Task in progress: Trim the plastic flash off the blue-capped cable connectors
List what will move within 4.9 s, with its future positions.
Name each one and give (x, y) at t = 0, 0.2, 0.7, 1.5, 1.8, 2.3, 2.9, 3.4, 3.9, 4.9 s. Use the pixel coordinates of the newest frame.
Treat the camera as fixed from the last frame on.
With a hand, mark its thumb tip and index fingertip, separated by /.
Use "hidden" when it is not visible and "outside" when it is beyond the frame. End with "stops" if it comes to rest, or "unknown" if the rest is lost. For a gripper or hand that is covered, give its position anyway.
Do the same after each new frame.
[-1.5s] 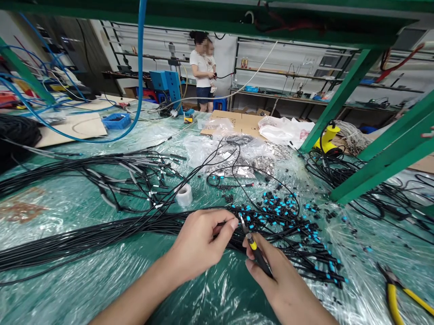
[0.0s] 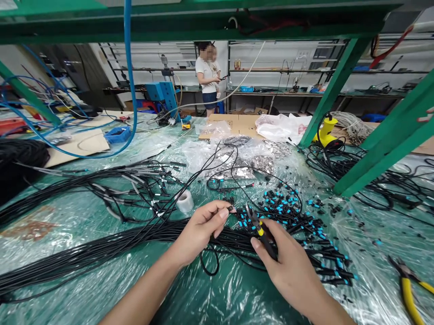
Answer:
black cable with connector: (227, 211) (230, 213) (234, 219) (241, 218) (240, 216) (238, 216) (237, 216) (239, 214) (240, 216) (242, 216)
left hand: (229, 210)/(234, 213) (229, 212)/(235, 212) (239, 219)/(240, 214) (243, 218)/(243, 214) (243, 221)/(238, 217) (244, 223)/(239, 221) (245, 223)/(238, 223) (244, 221)/(238, 218) (245, 223)/(240, 221) (246, 226)/(240, 221)
right hand: (256, 238)/(256, 228) (259, 237)/(259, 218) (263, 236)/(261, 214) (264, 232)/(263, 210) (260, 233)/(260, 211) (255, 239)/(255, 214) (255, 240)/(251, 220) (258, 237)/(257, 214) (257, 235)/(259, 211) (260, 232)/(262, 207)

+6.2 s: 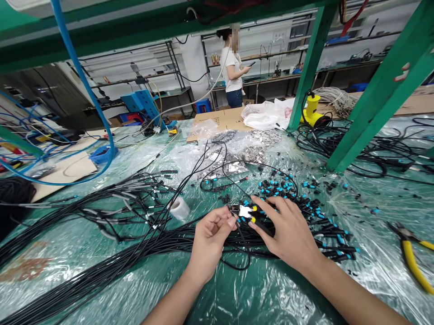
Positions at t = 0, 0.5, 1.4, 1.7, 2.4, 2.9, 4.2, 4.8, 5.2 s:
black and yellow flush cutters: (255, 215) (256, 214) (252, 224) (254, 227) (251, 225) (251, 225) (253, 222) (254, 223) (257, 218)
left hand: (235, 217)/(234, 213) (236, 219)/(238, 212) (235, 216)/(237, 213) (233, 217)/(240, 220) (230, 215)/(235, 225) (231, 216)/(237, 225) (231, 216)/(238, 226) (232, 220)/(238, 232) (230, 215)/(239, 216)
right hand: (254, 223)/(253, 197) (257, 222)/(252, 194) (253, 231)/(248, 210) (252, 239)/(245, 225) (248, 237)/(245, 215) (250, 233)/(246, 210) (250, 231)/(252, 201) (252, 229)/(248, 210) (253, 225)/(252, 202)

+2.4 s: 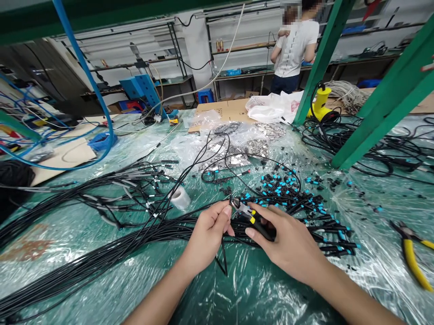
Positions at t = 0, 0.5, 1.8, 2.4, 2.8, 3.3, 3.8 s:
black and yellow flush cutters: (254, 218) (253, 217) (256, 214) (257, 215) (259, 210) stops
left hand: (233, 207)/(237, 216) (234, 208)/(239, 216) (234, 208)/(240, 218) (235, 211)/(240, 224) (233, 206)/(241, 208) (235, 207)/(241, 207) (239, 214)/(238, 221)
right hand: (250, 229)/(248, 207) (252, 225)/(249, 202) (253, 223)/(255, 193) (255, 221)/(250, 203) (256, 218)/(255, 194) (258, 218)/(257, 192) (267, 215)/(255, 193)

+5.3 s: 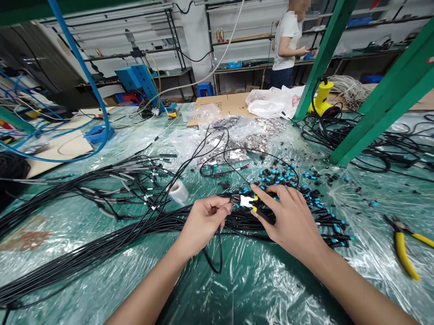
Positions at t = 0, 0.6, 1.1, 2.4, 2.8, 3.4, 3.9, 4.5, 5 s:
left hand: (234, 205)/(235, 210) (232, 203)/(236, 206) (233, 203)/(238, 202) (230, 199)/(234, 200) (231, 202)/(233, 201) (232, 200)/(234, 200) (234, 201)/(236, 195) (234, 202)/(235, 201) (234, 202)/(235, 202)
right hand: (258, 212)/(253, 187) (251, 219)/(245, 204) (250, 216)/(246, 197) (256, 212)/(252, 195) (258, 211)/(253, 192) (250, 219)/(246, 200) (256, 212)/(251, 190) (257, 211)/(252, 188) (256, 215)/(250, 197)

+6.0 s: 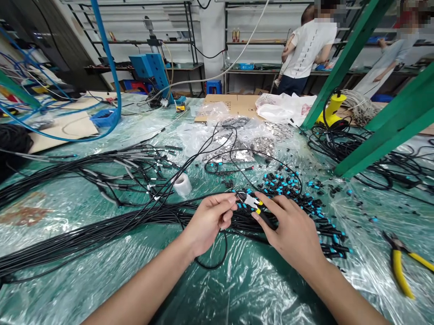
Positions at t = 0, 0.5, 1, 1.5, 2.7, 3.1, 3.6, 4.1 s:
black and yellow flush cutters: (260, 208) (260, 208) (257, 215) (258, 208) (261, 211) (259, 208) (260, 210) (255, 216)
right hand: (258, 214)/(257, 193) (258, 215)/(256, 191) (251, 224)/(242, 207) (256, 215)/(257, 191) (254, 217)/(246, 204) (255, 214)/(258, 189) (258, 216)/(255, 194) (249, 224)/(240, 213)

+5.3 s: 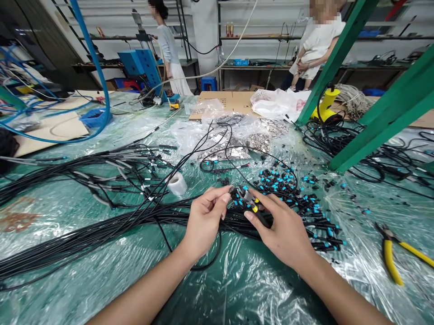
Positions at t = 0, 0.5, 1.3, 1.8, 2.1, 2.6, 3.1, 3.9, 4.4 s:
left hand: (229, 196)/(233, 188) (236, 199)/(237, 192) (235, 198)/(237, 194) (233, 195)/(234, 192) (234, 196)/(234, 192) (233, 199)/(233, 198) (234, 199)/(233, 198) (234, 198)/(234, 194) (234, 198)/(237, 194)
right hand: (250, 212)/(249, 191) (250, 211)/(251, 188) (251, 217)/(246, 197) (251, 215)/(250, 191) (256, 208)/(255, 184) (254, 212)/(250, 190) (254, 210)/(252, 186) (248, 221)/(237, 210) (249, 211)/(252, 187)

